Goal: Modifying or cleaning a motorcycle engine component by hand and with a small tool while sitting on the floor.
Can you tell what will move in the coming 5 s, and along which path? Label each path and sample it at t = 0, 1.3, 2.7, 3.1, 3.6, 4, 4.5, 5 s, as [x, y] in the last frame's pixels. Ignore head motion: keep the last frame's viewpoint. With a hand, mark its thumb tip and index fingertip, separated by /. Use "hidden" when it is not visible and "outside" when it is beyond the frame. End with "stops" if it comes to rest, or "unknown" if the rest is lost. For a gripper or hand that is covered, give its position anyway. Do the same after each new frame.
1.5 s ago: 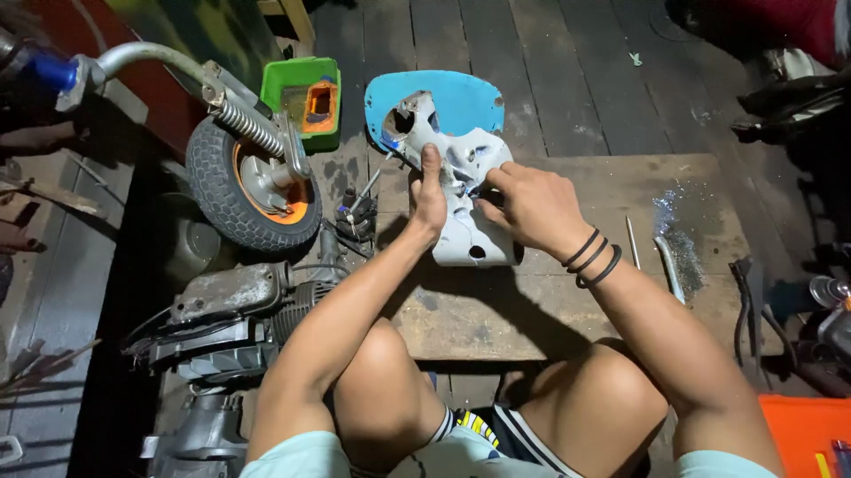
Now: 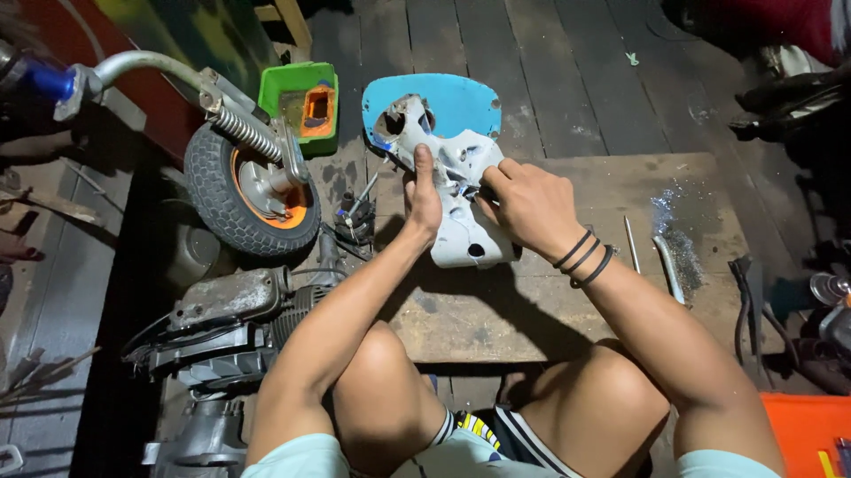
left hand: [429, 144]/[429, 159] [433, 151]/[434, 166] [443, 160]/[444, 166] [446, 162]/[445, 171] [436, 157]/[433, 164] [443, 158]/[438, 169] [447, 162]/[445, 166] [440, 157]/[437, 164]

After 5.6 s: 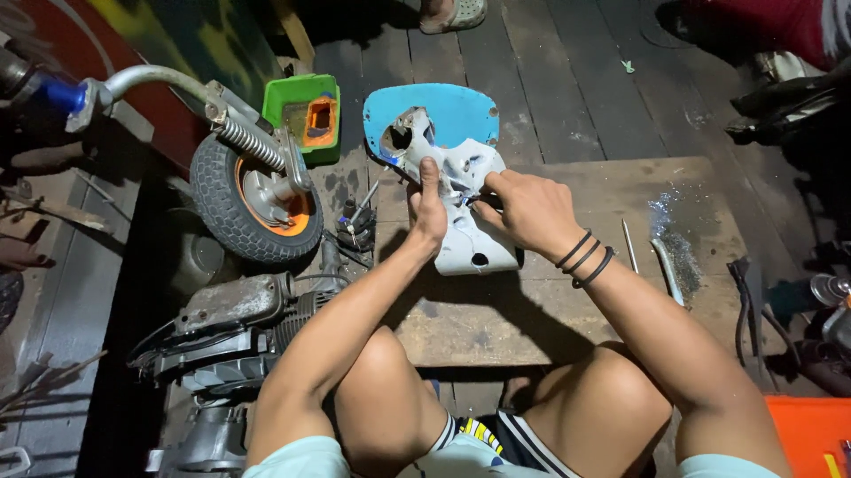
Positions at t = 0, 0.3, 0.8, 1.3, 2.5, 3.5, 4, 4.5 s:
left hand: [439, 165]/[438, 169] [433, 167]/[432, 169] [433, 171]/[433, 173] [434, 169]/[436, 170] [439, 169]/[438, 170] [426, 171]/[459, 200] [438, 167]/[437, 169] [427, 173]/[458, 202]

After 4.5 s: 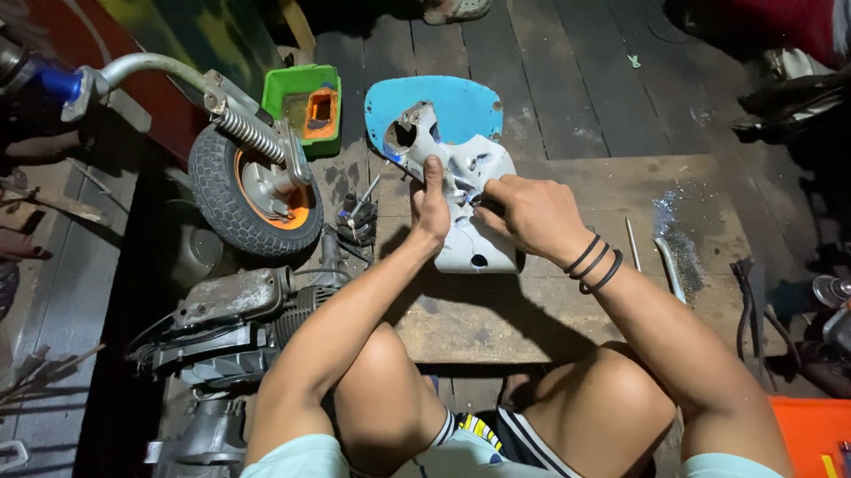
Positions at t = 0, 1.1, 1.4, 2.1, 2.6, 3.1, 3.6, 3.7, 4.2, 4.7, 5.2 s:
left hand: [431, 166]/[461, 197] [439, 158]/[436, 164] [441, 165]/[437, 170] [440, 166]/[437, 170] [442, 161]/[436, 165] [444, 162]/[439, 169] [430, 165]/[447, 206] [429, 165]/[458, 198] [439, 168]/[436, 171] [430, 166]/[456, 201] [443, 162]/[442, 169]

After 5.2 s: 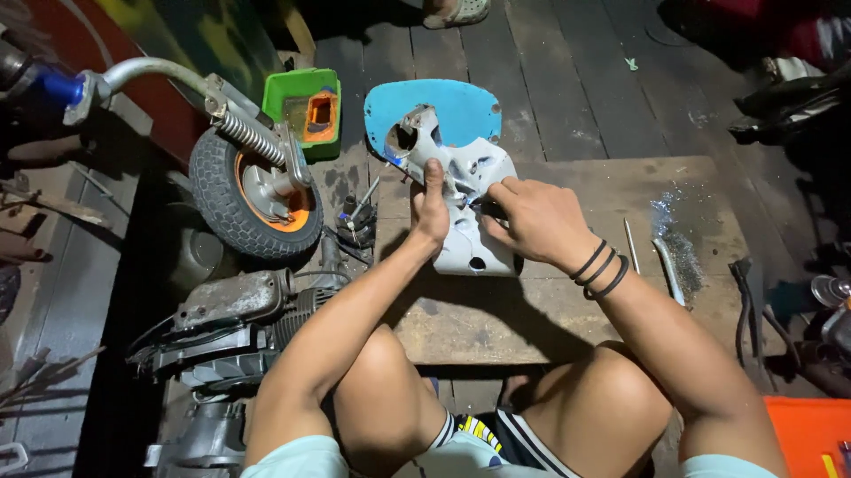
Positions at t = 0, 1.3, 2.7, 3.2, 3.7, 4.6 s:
right hand: [490, 218]/[502, 203] [484, 214]/[490, 200] [481, 203]/[503, 207] stops

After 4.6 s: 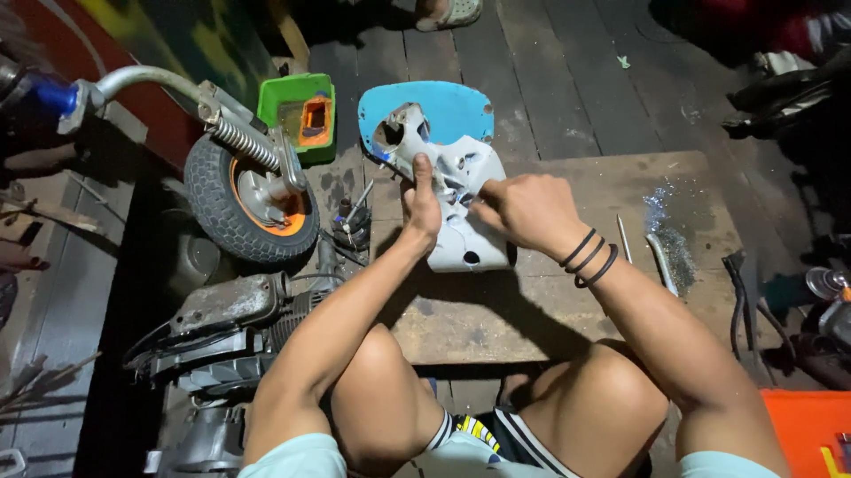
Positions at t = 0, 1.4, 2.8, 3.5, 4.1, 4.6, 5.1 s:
left hand: [436, 155]/[435, 167] [432, 165]/[429, 173] [425, 171]/[451, 208] [437, 169]/[433, 172] [429, 170]/[456, 204] [428, 170]/[453, 205] [431, 173]/[448, 213]
right hand: [481, 206]/[493, 202] [489, 203]/[491, 199] [488, 208]/[477, 196] [486, 206]/[476, 190] [485, 208]/[475, 189] [486, 209]/[487, 195] [484, 207]/[487, 202]

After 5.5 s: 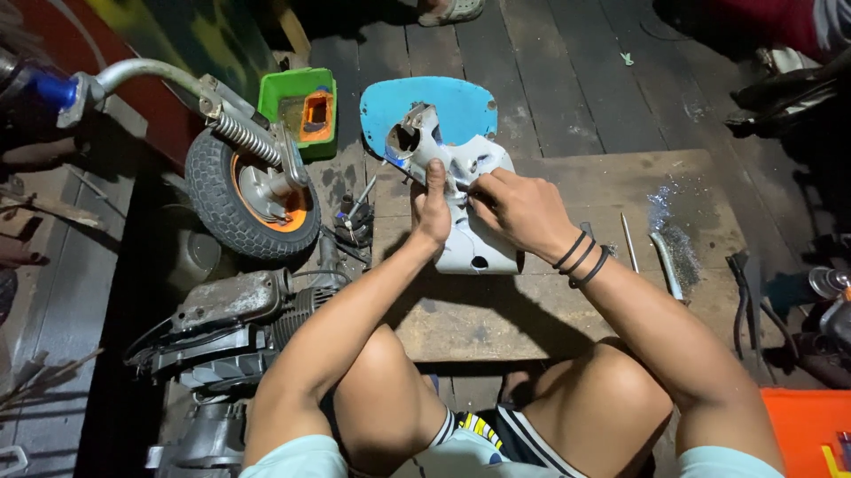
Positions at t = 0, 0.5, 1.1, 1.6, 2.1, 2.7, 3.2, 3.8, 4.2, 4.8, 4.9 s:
left hand: [435, 170]/[453, 206] [446, 177]/[442, 172] [446, 175]/[441, 170] [445, 175]/[443, 177] [438, 166]/[445, 206] [449, 171]/[439, 173] [433, 167]/[457, 201] [443, 175]/[437, 176] stops
right hand: [481, 199]/[482, 194] [481, 207]/[484, 200] [481, 205]/[488, 201] [482, 205]/[490, 197] [486, 203]/[490, 190] [482, 208]/[483, 198] [481, 206]/[499, 191] [481, 204]/[488, 198] stops

